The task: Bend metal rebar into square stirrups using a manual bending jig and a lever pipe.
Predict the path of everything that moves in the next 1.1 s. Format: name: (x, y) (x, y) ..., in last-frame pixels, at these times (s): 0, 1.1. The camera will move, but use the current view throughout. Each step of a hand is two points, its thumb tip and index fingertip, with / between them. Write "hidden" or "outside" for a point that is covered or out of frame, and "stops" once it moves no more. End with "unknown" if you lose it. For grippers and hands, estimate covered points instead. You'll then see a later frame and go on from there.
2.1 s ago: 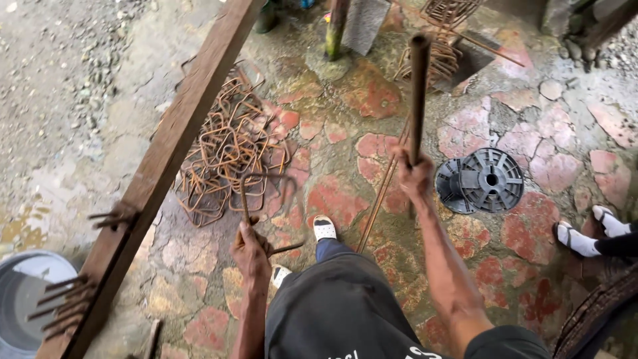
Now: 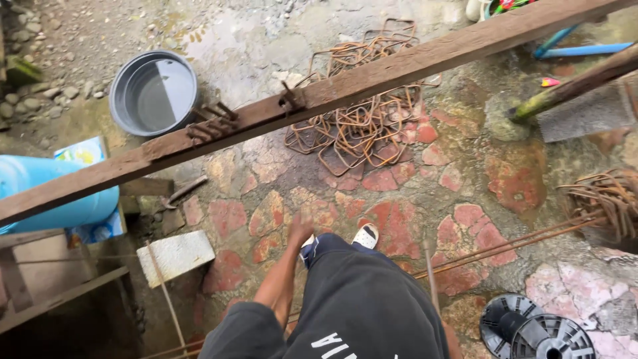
rusty metal lever pipe: (434, 289) (414, 213)
left hand: (316, 216)/(309, 213) (380, 228)/(384, 219)
right hand: (441, 317)/(443, 323) (415, 252)/(422, 248)

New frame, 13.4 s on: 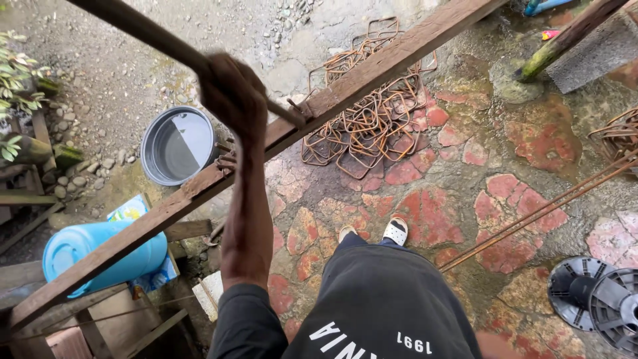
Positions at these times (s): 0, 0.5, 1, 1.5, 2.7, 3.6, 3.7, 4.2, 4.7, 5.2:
rusty metal lever pipe: (189, 57) (371, 160) (394, 232) (397, 253) (351, 256) (347, 254) (353, 248) (344, 258) (335, 257) (344, 246)
left hand: (220, 57)/(242, 79) (336, 192)/(328, 187) (347, 208)/(349, 188) (227, 185)/(199, 167) stops
right hand: (476, 340)/(478, 347) (414, 206)/(413, 183) (415, 264)/(415, 254) (401, 249)/(395, 253) (350, 239)/(342, 240) (354, 234)/(341, 240) (364, 237)/(344, 242) (357, 231)/(342, 240) (356, 226)/(348, 239) (351, 228)/(341, 237)

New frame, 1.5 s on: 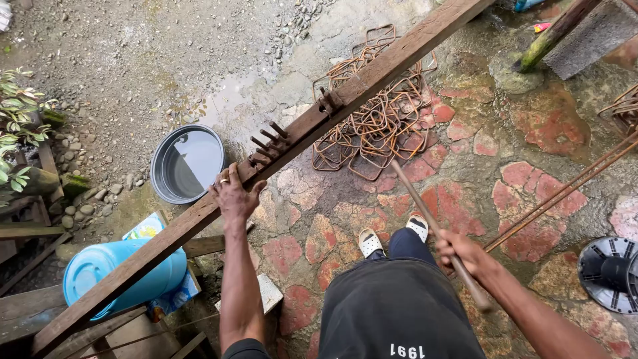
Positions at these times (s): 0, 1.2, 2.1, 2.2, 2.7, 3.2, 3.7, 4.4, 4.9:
rusty metal lever pipe: (439, 234) (402, 234) (400, 231) (405, 224) (396, 235) (388, 235) (391, 227) (401, 220) (403, 221)
right hand: (442, 230)/(436, 236) (399, 217)/(391, 219) (405, 209)/(392, 217) (415, 212)/(395, 220) (407, 207)/(392, 217) (407, 201)/(399, 215) (397, 208)/(387, 218) (400, 212)/(401, 221) (403, 220)/(404, 228)

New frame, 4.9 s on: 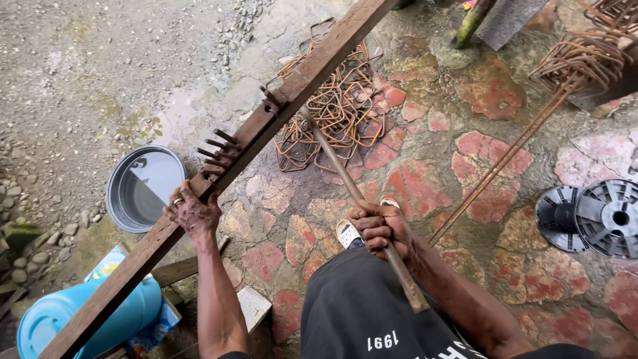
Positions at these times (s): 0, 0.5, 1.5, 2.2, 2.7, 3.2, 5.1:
rusty metal lever pipe: (362, 204) (367, 203) (404, 213) (454, 262) (445, 263) (438, 264) hidden
left hand: (220, 192)/(190, 183) (218, 191)/(190, 182) (220, 190)/(189, 182) (218, 190)/(188, 180) (216, 195)/(187, 184) (215, 196)/(187, 183) (427, 152)/(425, 139)
right hand: (361, 204)/(364, 212) (367, 203)/(369, 211) (398, 219)/(408, 219) (448, 272)/(452, 277) (436, 282)/(442, 286) (433, 274)/(444, 278) unknown

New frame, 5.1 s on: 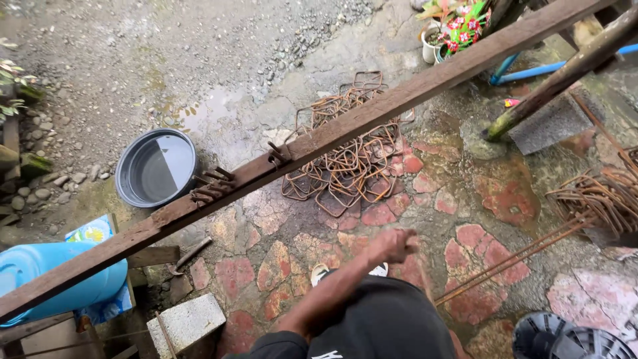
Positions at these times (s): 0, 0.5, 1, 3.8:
rusty metal lever pipe: hidden (436, 307) (463, 293) (454, 304)
left hand: (406, 249)/(410, 234) (268, 295)/(277, 289) (326, 251)/(320, 243) (291, 258)/(275, 243)

